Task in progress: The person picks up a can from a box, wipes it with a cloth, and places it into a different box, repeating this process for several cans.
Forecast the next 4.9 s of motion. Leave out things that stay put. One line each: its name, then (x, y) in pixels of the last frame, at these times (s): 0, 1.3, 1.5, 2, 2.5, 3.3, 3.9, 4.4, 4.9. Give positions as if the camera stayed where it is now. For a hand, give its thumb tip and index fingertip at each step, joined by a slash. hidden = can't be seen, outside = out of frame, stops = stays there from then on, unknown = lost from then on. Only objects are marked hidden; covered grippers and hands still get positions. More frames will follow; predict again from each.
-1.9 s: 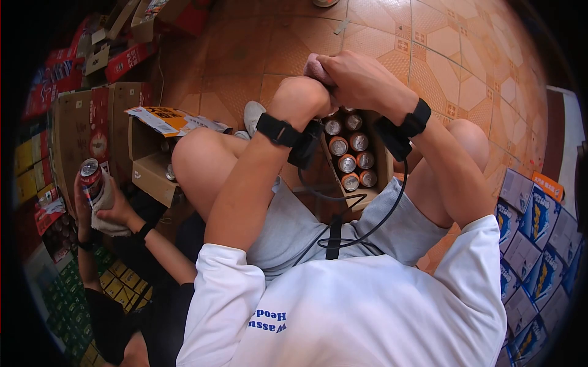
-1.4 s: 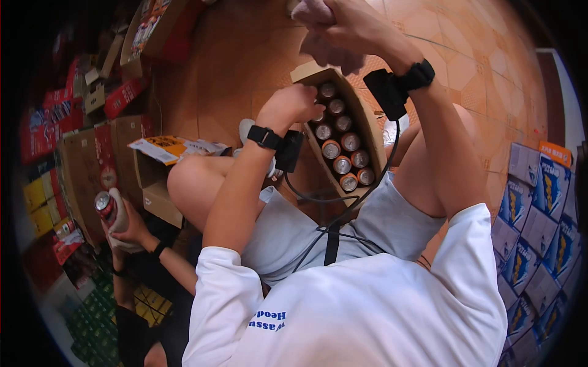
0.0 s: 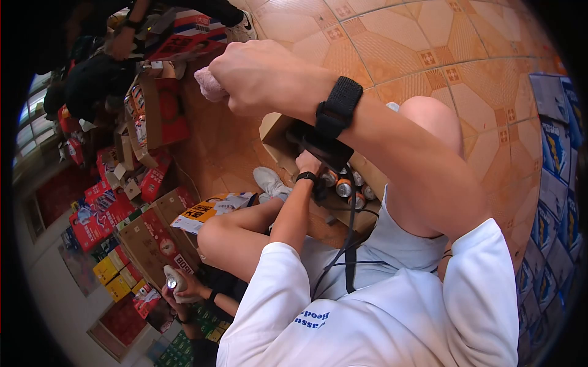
pinkish wiping cloth: (210, 84) (230, 165) (216, 176) (214, 207) (208, 191) (197, 145) (189, 109) (188, 97) (179, 105)
orange and white soda can: hidden (179, 150) (173, 161) (177, 174) (179, 173) (248, 158) (287, 140) (289, 137) (282, 140)
left hand: (325, 156)/(318, 152) (155, 162)/(168, 147) (151, 163)/(161, 152) (155, 172)/(168, 158) (153, 171)/(168, 159) (257, 163)/(237, 151) (290, 150)/(277, 138) (283, 143)/(279, 135) (322, 152)/(320, 147)
right hand: (238, 99)/(232, 88) (192, 125)/(207, 128) (187, 162)/(206, 153) (192, 207)/(209, 196) (206, 208)/(215, 196) (176, 151)/(187, 139) (180, 125)/(193, 110) (184, 124)/(204, 100) (179, 132)/(193, 108)

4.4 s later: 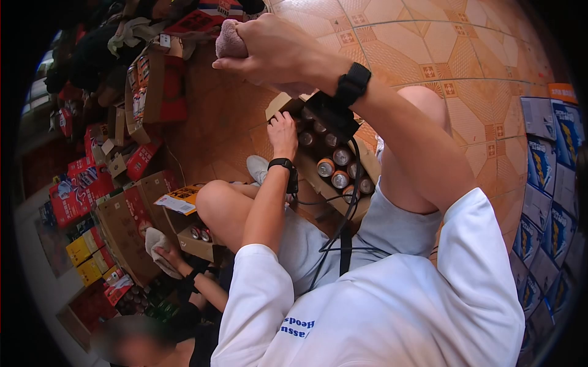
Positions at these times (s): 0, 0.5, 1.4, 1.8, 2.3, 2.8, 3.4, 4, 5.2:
pinkish wiping cloth: (231, 42) (222, 46) (224, 47) (221, 67) (271, 86) (251, 129) (250, 129) (244, 134) (249, 144)
orange and white soda can: (331, 139) hidden hidden (317, 133) (210, 123) (190, 109) (193, 118) (180, 129) (213, 129)
left hand: (288, 128)/(286, 119) (323, 143)/(321, 139) (339, 144)/(331, 138) (328, 143)/(311, 132) (201, 130)/(216, 119) (170, 104)/(191, 97) (174, 115)/(194, 108) (166, 119)/(181, 111) (194, 112)/(208, 107)
right hand: (221, 64)/(243, 51) (215, 69)/(232, 54) (220, 70)/(233, 55) (214, 83)/(223, 70) (228, 56)/(244, 60) (235, 85)/(224, 100) (225, 73)/(224, 93) (203, 94)/(223, 97) (205, 96)/(215, 106)

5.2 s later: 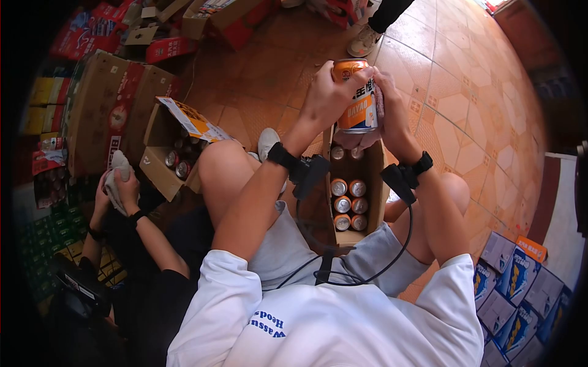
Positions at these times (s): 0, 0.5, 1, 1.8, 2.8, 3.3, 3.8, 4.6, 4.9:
pinkish wiping cloth: (364, 133) (349, 136) (357, 133) (346, 130) (440, 102) (459, 101) (464, 101) (461, 104) (458, 97)
orange and white soda can: (355, 95) (341, 88) (353, 88) (336, 79) (366, 124) hidden hidden (361, 127) (358, 134)
left hand: (365, 69)/(355, 73) (349, 61)/(348, 66) (349, 62)/(349, 62) (333, 56)/(347, 65) (376, 134)/(366, 116) (363, 137)/(367, 121) (366, 130)/(368, 125) (369, 145)/(370, 138) (351, 160)/(351, 154)
right hand: (377, 69)/(364, 80) (369, 71)/(350, 79) (379, 65)/(360, 73) (367, 75)/(348, 84) (477, 77)/(460, 69) (484, 73)/(468, 79) (487, 74)/(468, 84) (484, 74)/(471, 88) (479, 68)/(468, 85)

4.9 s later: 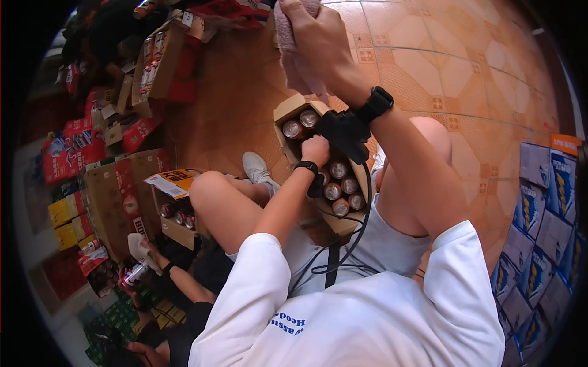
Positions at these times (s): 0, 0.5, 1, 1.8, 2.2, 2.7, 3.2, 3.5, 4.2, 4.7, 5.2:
pinkish wiping cloth: (292, 46) (273, 41) (266, 49) (263, 83) (262, 132) (259, 130) (269, 129) (264, 124) (259, 139) (268, 121) (257, 129)
orange and white soda can: hidden hidden hidden (263, 120) (235, 100) (224, 90) (247, 90) (243, 82) (229, 93) (254, 87) (235, 99)
left hand: (324, 144)/(323, 139) (327, 142)/(324, 139) (331, 143)/(327, 139) (240, 110)/(251, 115) (206, 82)/(227, 75) (206, 82)/(218, 80) (233, 80)/(242, 75) (234, 72)/(227, 66) (216, 80)/(228, 77) (224, 77)/(239, 70) (225, 85)/(223, 82)
right hand: outside/(286, 25) outside/(273, 31) (256, 24)/(263, 49) (237, 75)/(254, 79) (232, 72)/(231, 89) (245, 81)/(243, 95) (261, 65)/(248, 75) (251, 53)/(237, 63) (253, 85)/(238, 95) (258, 52)/(238, 65) (238, 71)/(231, 82)

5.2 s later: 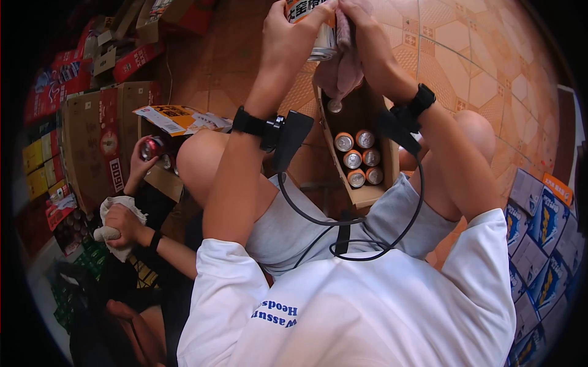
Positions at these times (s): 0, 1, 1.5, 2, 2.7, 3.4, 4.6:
pinkish wiping cloth: (342, 66) (390, 34) (399, 31) (397, 30) (398, 31) (407, 25) (406, 16)
orange and white soda can: (312, 25) (348, 107) (338, 103) (335, 103) stops
left hand: (331, 1)/(312, 0) (358, 115)/(343, 87) (336, 121)/(350, 100) (336, 114)/(345, 100) (334, 112)/(339, 102) (342, 144)/(343, 136) (367, 129)/(366, 124)
right hand: outside/(330, 2) outside outside outside outside outside outside

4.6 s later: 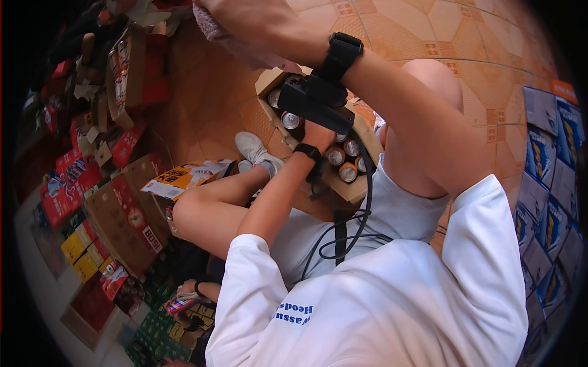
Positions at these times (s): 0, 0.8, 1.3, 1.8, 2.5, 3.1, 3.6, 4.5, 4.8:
pinkish wiping cloth: (230, 39) (236, 43) (239, 60) (233, 102) (245, 151) hidden hidden (196, 114) (212, 122)
tall orange can with blue stripes: (363, 163) (363, 163) (281, 142) (188, 117) (203, 105) (210, 98) (221, 93) (194, 72) (205, 77)
left hand: (333, 124)/(330, 119) (361, 168)/(360, 168) (272, 154)/(265, 127) (144, 106)/(166, 89) (155, 102)/(189, 84) (170, 81)/(193, 72) (175, 77)/(198, 70) (135, 324)/(131, 325) unknown
right hand: outside/(210, 21) outside/(226, 17) (199, 43)/(223, 54) (200, 88)/(205, 97) (210, 90)/(207, 109) (214, 67)/(211, 84) (222, 64)/(219, 81) (201, 60)/(187, 87) (206, 57)/(188, 91)

